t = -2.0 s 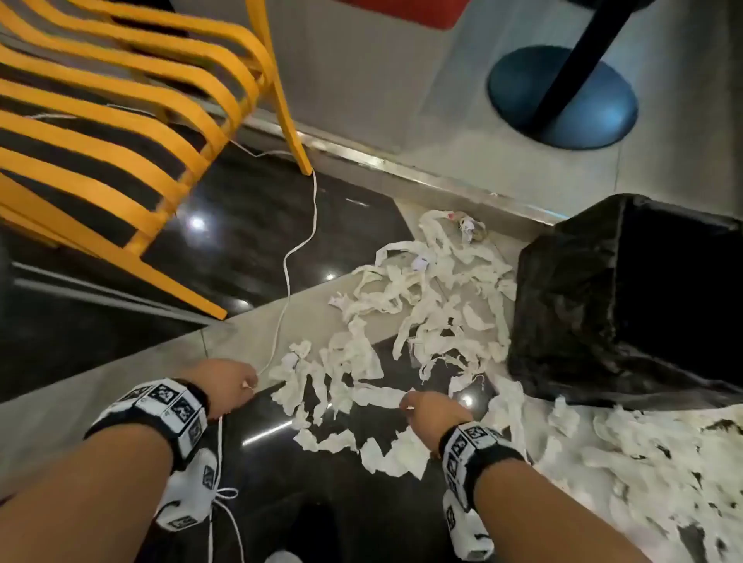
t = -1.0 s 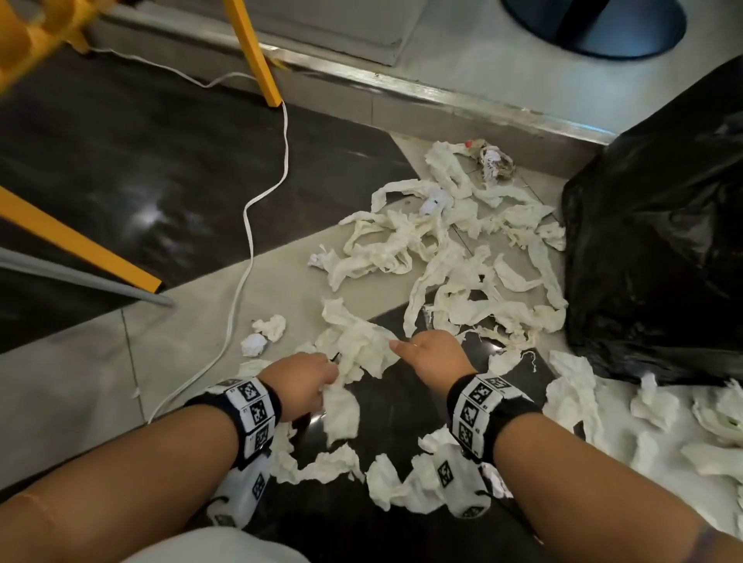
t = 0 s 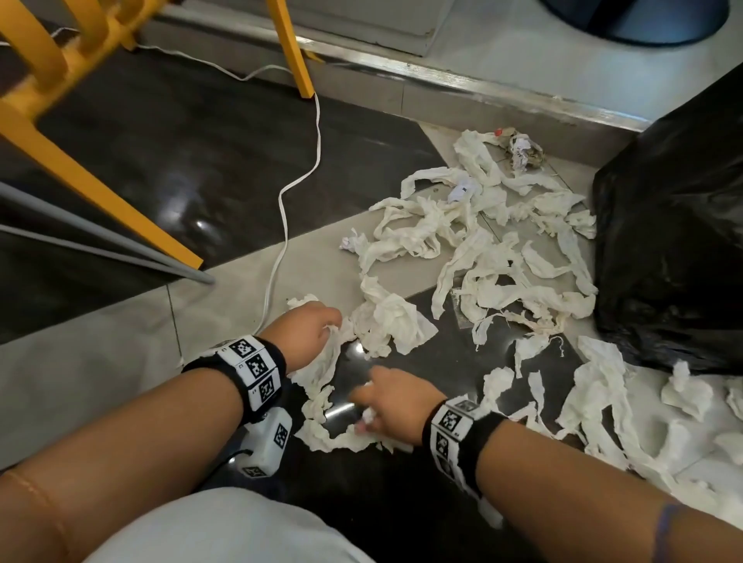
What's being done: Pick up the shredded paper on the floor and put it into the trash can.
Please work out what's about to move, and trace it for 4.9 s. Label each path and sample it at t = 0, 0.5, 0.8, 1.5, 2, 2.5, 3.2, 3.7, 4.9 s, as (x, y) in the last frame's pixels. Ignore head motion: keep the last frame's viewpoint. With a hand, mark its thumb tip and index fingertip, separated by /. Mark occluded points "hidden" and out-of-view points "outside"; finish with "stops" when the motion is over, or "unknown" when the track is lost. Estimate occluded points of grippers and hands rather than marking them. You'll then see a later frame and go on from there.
bunch of white paper scraps: (374, 427) (382, 393) (412, 368) (410, 340) (409, 320) outside hidden hidden hidden
bunch of white paper scraps: (325, 358) (317, 363) (325, 377) (299, 335) (296, 340) (292, 326) outside hidden hidden
bunch of white paper strips: (522, 300) (522, 300) (522, 300) (522, 300) (522, 300) (522, 300) (522, 300) (522, 300) (488, 312)
left hand: (323, 326)/(337, 326) (315, 356)/(320, 335) (310, 381)/(322, 367) (301, 333)/(307, 319) (296, 337)/(302, 331) (293, 329)/(300, 327) outside outside (386, 325)/(392, 332)
right hand: (356, 423)/(349, 398) (388, 367)/(388, 362) (404, 353)/(387, 333) (357, 414)/(315, 401) (394, 315)/(405, 329) outside outside outside (501, 315)/(496, 304)

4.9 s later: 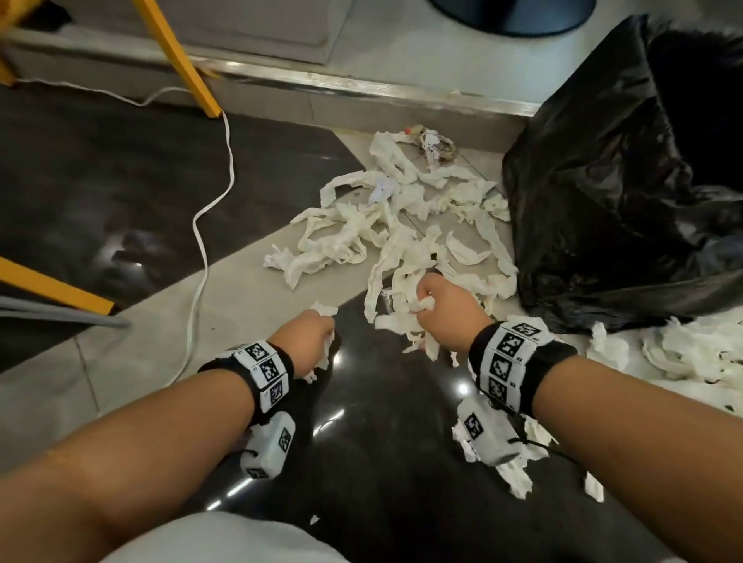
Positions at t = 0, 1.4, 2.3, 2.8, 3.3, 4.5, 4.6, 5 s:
crumpled white tissue clump: (323, 337) (319, 339) (326, 332) (368, 257) (729, 101) hidden hidden hidden
bunch of white paper strips: (420, 306) (436, 302) (676, 63) (716, 154) hidden hidden hidden hidden
bunch of long white paper strips: (337, 246) (337, 246) (337, 246) (337, 246) hidden (405, 290) (404, 302) (366, 314)
bunch of torn white paper: (499, 459) (499, 459) (499, 459) (499, 459) (499, 459) (499, 459) (499, 459) (474, 399)
left hand: (315, 338)/(321, 345) (334, 332)/(331, 322) (350, 323)/(344, 316) (390, 284)/(395, 264) outside (419, 336)/(420, 324) (416, 325)/(425, 319) (371, 293)/(385, 288)
right hand: (420, 310)/(414, 300) (460, 335)/(441, 312) outside outside outside (501, 315)/(486, 307) (492, 367)/(477, 342) (469, 373)/(457, 373)

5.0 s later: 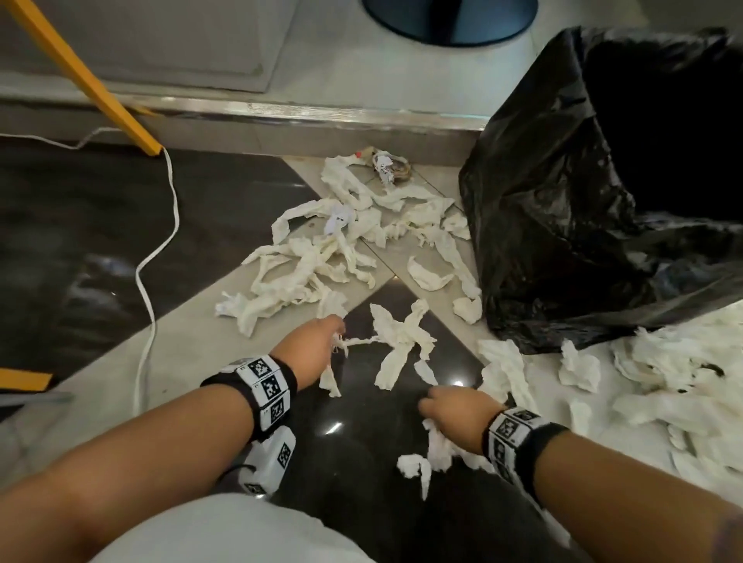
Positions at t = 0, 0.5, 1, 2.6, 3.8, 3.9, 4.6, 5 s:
bunch of long white paper strips: (334, 348) (325, 349) (301, 351) (291, 308) (297, 199) (317, 190) (670, 90) hidden
bunch of torn white paper: (443, 443) (413, 378) (393, 365) (385, 353) outside (702, 170) hidden hidden
left hand: (327, 339)/(343, 330) (328, 388)/(329, 351) (305, 395)/(308, 388) (264, 327)/(283, 307) (320, 200)/(327, 155) (347, 183)/(368, 147) outside (493, 198)/(512, 164)
right hand: (437, 414)/(426, 413) (400, 357)/(412, 362) (417, 377)/(404, 367) (368, 358)/(385, 355) (710, 68)/(713, 67) (699, 87)/(697, 84) outside (584, 207)/(576, 213)

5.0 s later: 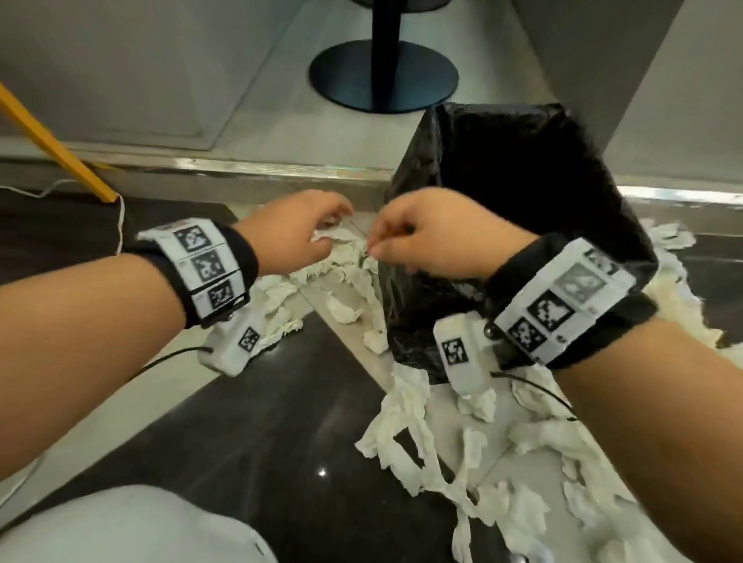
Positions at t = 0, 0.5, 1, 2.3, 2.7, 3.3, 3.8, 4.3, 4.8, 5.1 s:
tangle of white paper strips: (284, 296) (284, 296) (284, 296) (240, 326) (227, 317) (196, 334) (85, 381) (189, 264) (263, 286) (258, 278)
bunch of white paper shreds: (360, 313) (360, 313) (360, 313) (334, 317) (322, 289) (327, 276) (197, 329) (302, 261) (337, 287) (328, 281)
left hand: (333, 239)/(354, 211) (180, 373)/(172, 339) (209, 313)/(177, 283) (219, 312)/(216, 315) (227, 314)/(212, 307) (175, 320)/(166, 322) (97, 361)/(73, 378) (165, 270)/(177, 267) (250, 271)/(258, 271) (233, 270)/(222, 271)
right hand: (370, 245)/(367, 250) (311, 387)/(308, 385) (291, 379)/(284, 376) (326, 301)/(335, 323) (324, 289)/(320, 283) (308, 269)/(312, 278) (210, 340)/(208, 335) (293, 256)/(288, 249) (317, 279)/(322, 282) (309, 276)/(314, 276)

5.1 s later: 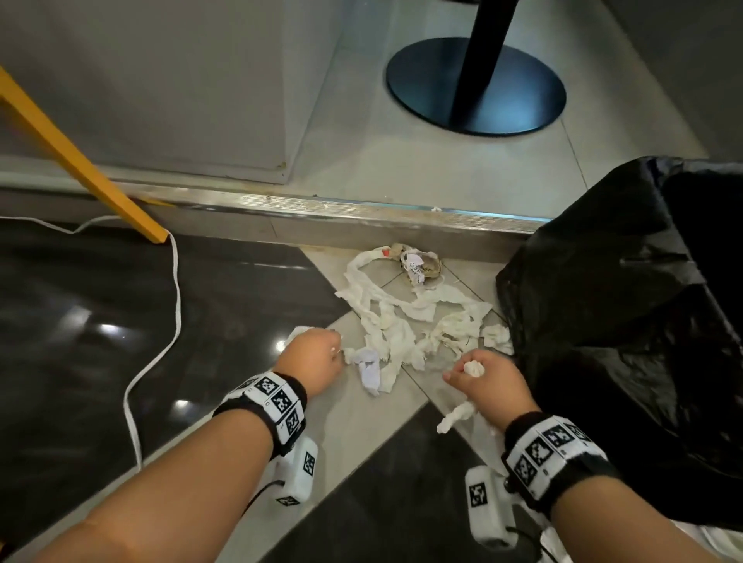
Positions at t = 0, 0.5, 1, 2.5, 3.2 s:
tangle of white paper strips: (354, 354) (382, 354) (359, 363) (404, 287) outside
bunch of white paper shreds: (469, 381) (471, 387) (456, 348) hidden hidden
left hand: (336, 355)/(328, 362) (370, 390)/(381, 375) (351, 395)/(338, 394) (386, 285)/(389, 268) outside
right hand: (446, 376)/(456, 379) (450, 385)/(454, 379) (461, 356)/(465, 335) outside unknown

